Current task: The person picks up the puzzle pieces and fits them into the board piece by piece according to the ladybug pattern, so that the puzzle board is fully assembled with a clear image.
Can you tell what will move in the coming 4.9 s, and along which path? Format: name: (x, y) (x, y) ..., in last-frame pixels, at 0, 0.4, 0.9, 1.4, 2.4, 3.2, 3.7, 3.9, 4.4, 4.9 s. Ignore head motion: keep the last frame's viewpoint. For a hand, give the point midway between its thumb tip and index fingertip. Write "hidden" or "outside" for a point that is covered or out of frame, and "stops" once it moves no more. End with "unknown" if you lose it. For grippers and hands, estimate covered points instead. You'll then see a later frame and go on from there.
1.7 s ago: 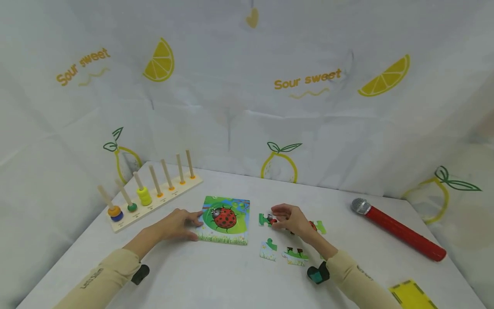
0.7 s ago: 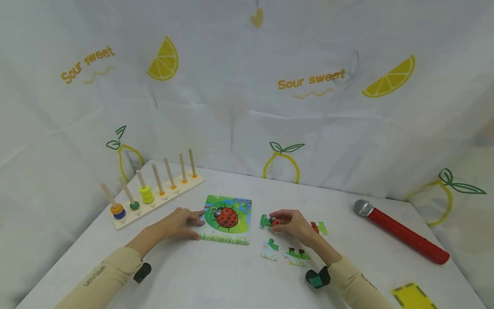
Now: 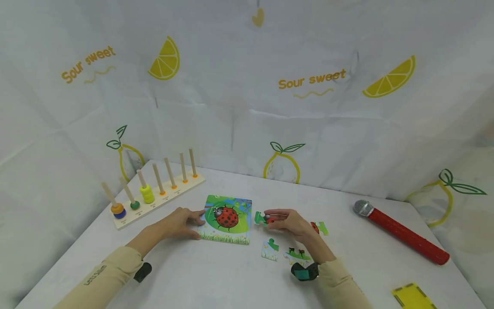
green puzzle piece with ladybug head: (263, 218) (247, 219) (228, 219) (217, 215) (214, 215) stops
right hand: (272, 221) (257, 221) (238, 220) (225, 218) (224, 219) (223, 218) (223, 215) (223, 214) (223, 212) (226, 191)

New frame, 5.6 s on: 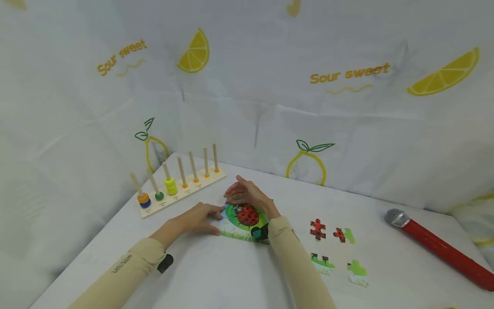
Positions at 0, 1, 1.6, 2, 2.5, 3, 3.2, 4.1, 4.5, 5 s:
right hand: (236, 186) (231, 189) (237, 200) (246, 207) (252, 211) (248, 214) (248, 213) (241, 204) (240, 205) (237, 205)

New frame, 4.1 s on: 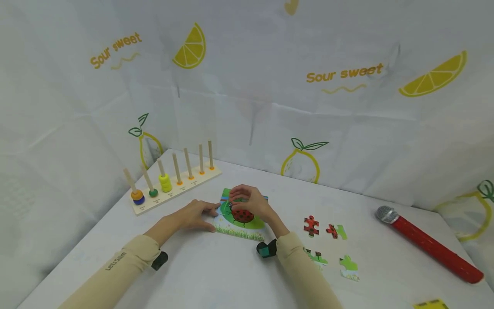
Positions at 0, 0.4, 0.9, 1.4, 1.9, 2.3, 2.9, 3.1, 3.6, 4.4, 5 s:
right hand: (237, 201) (235, 202) (233, 203) (231, 202) (240, 199) (248, 208) (251, 209) (248, 211) (257, 208) (310, 212) (326, 223)

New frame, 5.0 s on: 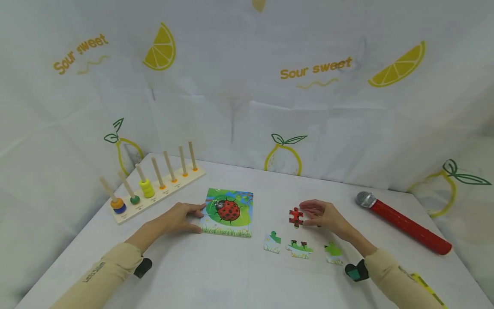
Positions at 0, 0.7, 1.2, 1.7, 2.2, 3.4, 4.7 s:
red spotted puzzle piece: (296, 217) (298, 217) (298, 218) (297, 217) (285, 215) (253, 209) (231, 208)
right hand: (309, 214) (306, 218) (308, 220) (308, 218) (297, 214) (266, 208) (241, 209)

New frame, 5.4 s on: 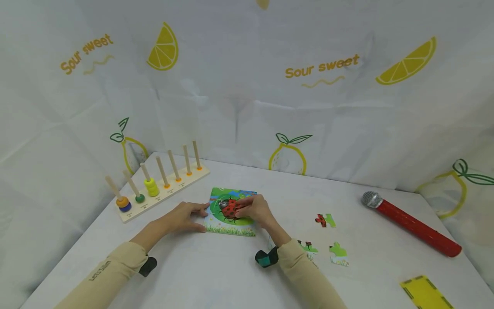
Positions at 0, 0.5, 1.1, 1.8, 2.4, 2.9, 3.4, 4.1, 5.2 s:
right hand: (242, 210) (242, 210) (241, 210) (241, 211) (245, 209) (245, 209) (243, 209) (257, 202) (337, 210)

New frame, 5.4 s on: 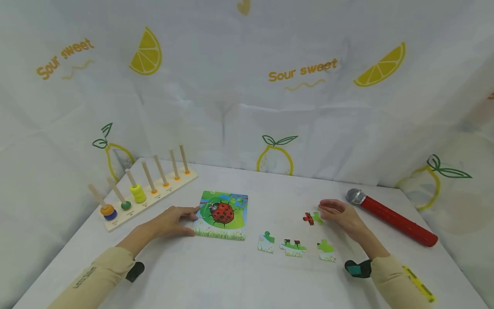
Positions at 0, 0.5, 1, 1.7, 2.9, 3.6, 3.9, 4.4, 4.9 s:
red and light green puzzle piece: (313, 218) (313, 218) (313, 218) (311, 217) (311, 215) (294, 215) (287, 214) (270, 210) (249, 211)
right hand: (327, 210) (326, 216) (324, 218) (322, 218) (321, 218) (304, 217) (297, 216) (280, 212) (261, 212)

